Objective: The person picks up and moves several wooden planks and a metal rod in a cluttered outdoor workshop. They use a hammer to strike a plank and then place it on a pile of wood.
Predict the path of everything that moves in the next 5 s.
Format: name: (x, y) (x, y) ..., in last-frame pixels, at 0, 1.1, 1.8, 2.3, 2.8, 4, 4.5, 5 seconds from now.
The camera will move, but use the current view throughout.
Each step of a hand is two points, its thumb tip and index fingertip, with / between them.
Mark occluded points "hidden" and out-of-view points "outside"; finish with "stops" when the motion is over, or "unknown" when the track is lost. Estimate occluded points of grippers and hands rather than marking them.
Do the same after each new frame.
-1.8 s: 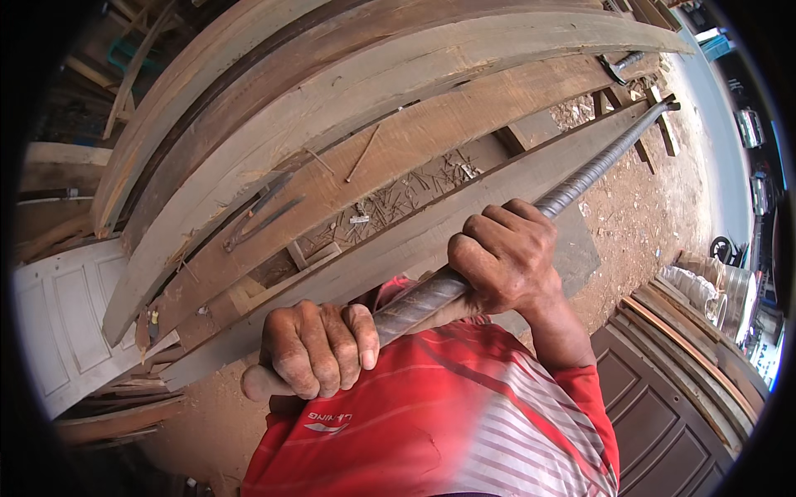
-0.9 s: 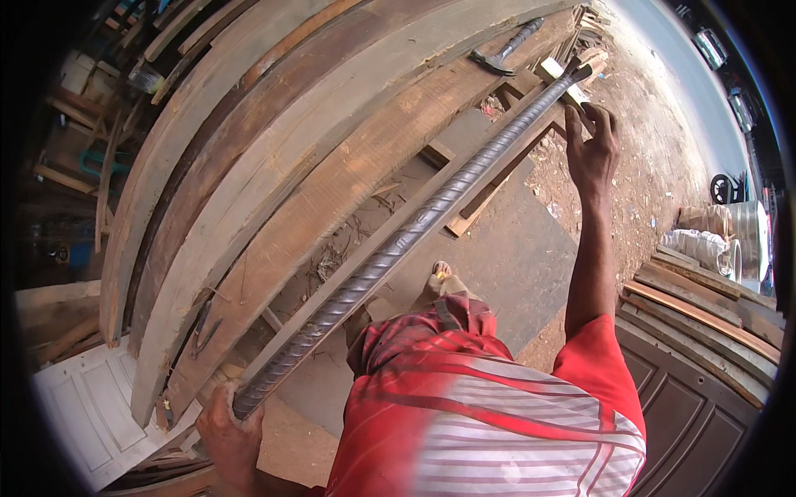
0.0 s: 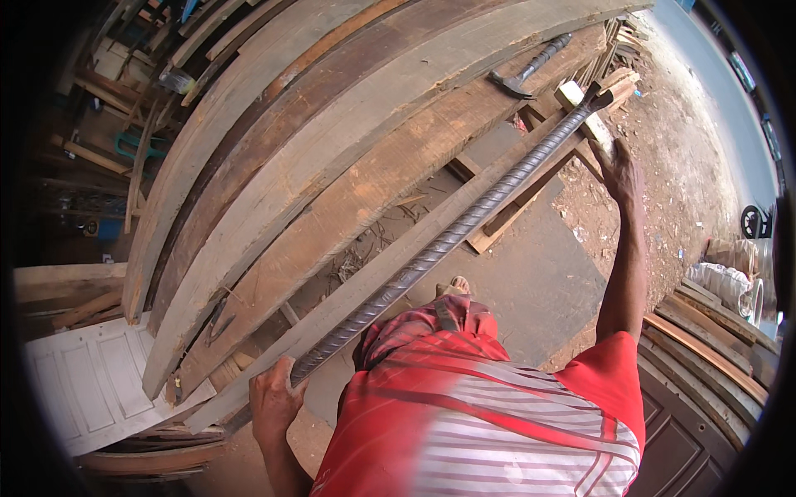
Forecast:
ribbed steel crowbar: (445, 241) (482, 255) (459, 291) (454, 292) (397, 336) (332, 314) (339, 312) (351, 305)
small pale wooden block: (585, 116) (566, 99) (449, 133) (368, 165) stops
long rusty nail: (250, 289) (250, 289) (250, 289) (250, 289) (250, 289) (250, 289) (250, 289) (275, 272)
left hand: (303, 381)/(289, 365) (378, 395)/(371, 394) (378, 382)/(373, 385) (372, 376)/(361, 379) (351, 384)/(343, 389) (314, 357)/(287, 330) (272, 303)/(261, 289) (296, 295)/(289, 282)
right hand: (591, 143)/(610, 150) (579, 127)/(602, 115) (485, 147)/(493, 114) (398, 168)/(387, 130) (412, 343)/(412, 314) (378, 304)/(359, 274) (374, 301)/(365, 276) (371, 303)/(364, 274)

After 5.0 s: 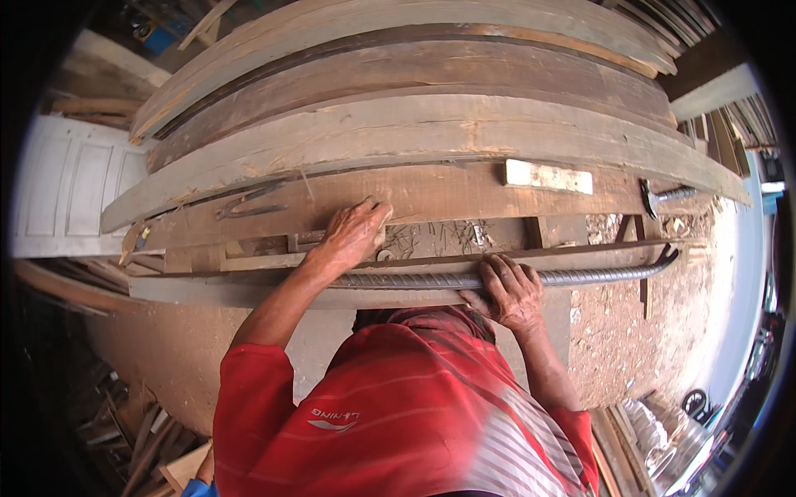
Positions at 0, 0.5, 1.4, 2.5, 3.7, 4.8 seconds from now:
ribbed steel crowbar: (448, 281) (488, 278) (439, 286) (444, 277) (390, 161) (418, 116)
left hand: (378, 231)/(379, 213) (390, 323)/(385, 261) (404, 301)/(385, 264) (409, 294)/(398, 269) (320, 175)/(307, 155) (319, 142)/(304, 117)
right hand: (466, 290)/(484, 263) (466, 292)/(475, 268) (465, 294)/(480, 265) (474, 290)/(489, 263) (393, 163)/(406, 139) (438, 237)/(461, 208)

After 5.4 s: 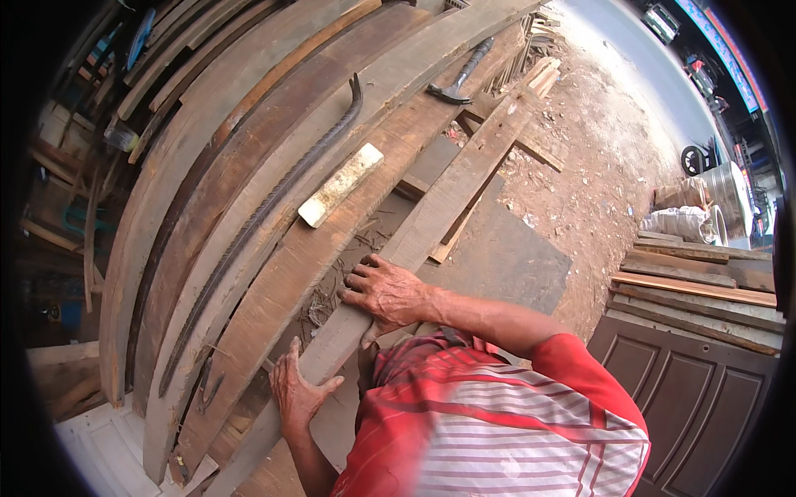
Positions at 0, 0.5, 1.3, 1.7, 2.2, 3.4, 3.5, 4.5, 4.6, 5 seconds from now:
long grey-brown beam with splintered end: (392, 273) (350, 314) (341, 342) (359, 355) (371, 325) (357, 362) (359, 366) (342, 376) (333, 375) (307, 364)
left hand: (338, 381)/(294, 337) (342, 368)/(309, 363) (275, 423)/(284, 419) (285, 443)/(286, 428) (272, 443)/(272, 427) (293, 449)/(298, 432) (296, 452)/(299, 435) (313, 455)/(296, 429) (311, 453)/(292, 426) (298, 430)/(277, 399)
right hand: (370, 344)/(345, 292) (374, 331)/(343, 286) (392, 322)/(365, 282) (417, 329)/(387, 294) (402, 340)/(371, 298) (389, 318)/(384, 282) (375, 283)/(381, 260) (432, 279)/(418, 245) (439, 278)/(418, 243) (457, 251)/(431, 206)

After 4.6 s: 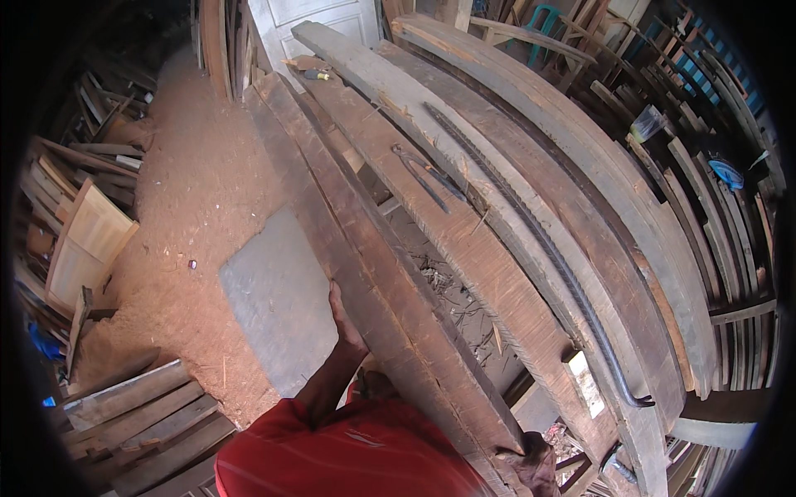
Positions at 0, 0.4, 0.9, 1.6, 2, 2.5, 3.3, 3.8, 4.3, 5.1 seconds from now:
long grey-brown beam with splintered end: (398, 317) (422, 300) (455, 300) (545, 273) (555, 294) (568, 271) (588, 273) stops
long thick cracked beam: (609, 162) (609, 162) (609, 162) (609, 162) (609, 162) (609, 162) (609, 162) (634, 247) (630, 244) (604, 240)
left hand: (329, 283)/(361, 266) (369, 287)/(405, 268) (417, 280)/(453, 262) (510, 199)/(526, 196) (505, 169)/(508, 171) (519, 156)/(515, 167) (619, 236)/(621, 210) (659, 209)/(643, 178) (662, 222)/(645, 212) (663, 228)/(648, 217)
right hand: (495, 456)/(520, 437) (515, 473)/(550, 453) (543, 466)/(566, 454) (638, 417)/(638, 407) (673, 355)/(669, 364) (681, 296)/(669, 316) (622, 362)/(628, 364) (652, 350)/(665, 350) (687, 248)/(686, 261) (670, 275)/(668, 283)

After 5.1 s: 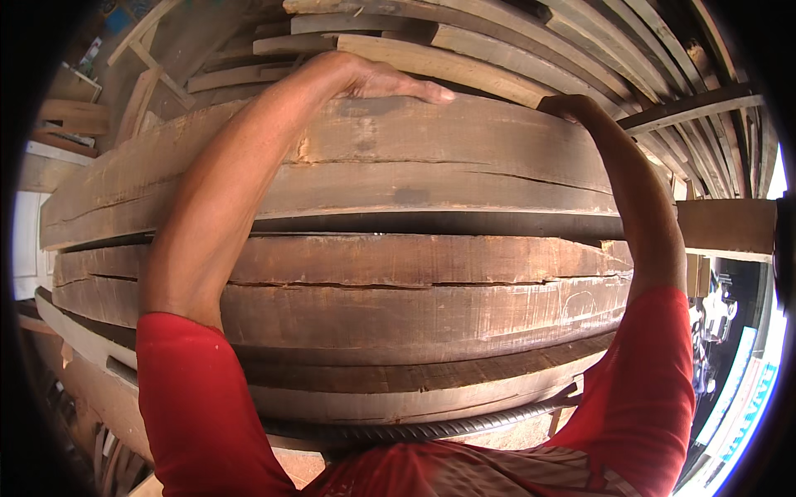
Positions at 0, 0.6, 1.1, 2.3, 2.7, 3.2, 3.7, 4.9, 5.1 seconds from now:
ribbed steel crowbar: (379, 432) (379, 432) (379, 432) (335, 400) (339, 405) (405, 395) (407, 411) (362, 427) (351, 428)
long thick cracked beam: (386, 159) (385, 176) (382, 144) stops
left hand: (456, 112)/(421, 83) (464, 128)/(429, 110) (436, 92)/(401, 67) unknown
right hand: (529, 116)/(533, 118) (535, 120)/(542, 120) (517, 322)/(533, 290) (498, 393)/(516, 371) (480, 397)/(499, 382) (472, 394)/(488, 390) (479, 396)/(488, 389) (441, 414)/(479, 394) (441, 413)/(474, 395)

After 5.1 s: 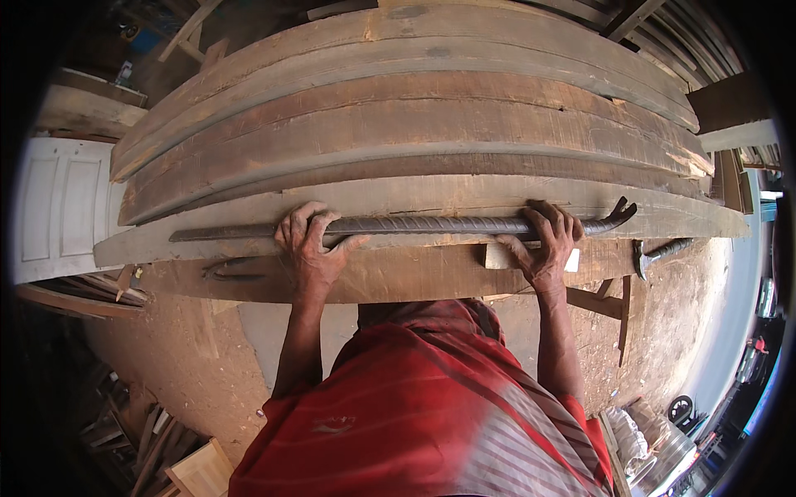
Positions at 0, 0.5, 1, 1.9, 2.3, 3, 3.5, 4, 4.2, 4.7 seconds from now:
ribbed steel crowbar: (410, 225) (413, 227) (405, 143) (384, 60) stops
left hand: (363, 239)/(333, 217) (363, 236)/(334, 215) (330, 156)/(293, 132) (314, 176)/(294, 163) (302, 172)/(281, 169) (295, 158)/(273, 161) (293, 162)/(276, 163) (314, 166)/(301, 170) stops
right hand: (501, 240)/(528, 211) (502, 238)/(529, 212) (505, 151)/(538, 125) (600, 258)/(616, 257) (629, 257)/(644, 257) (623, 256)/(640, 255) (620, 253)/(639, 252) (631, 256)/(645, 251) stops

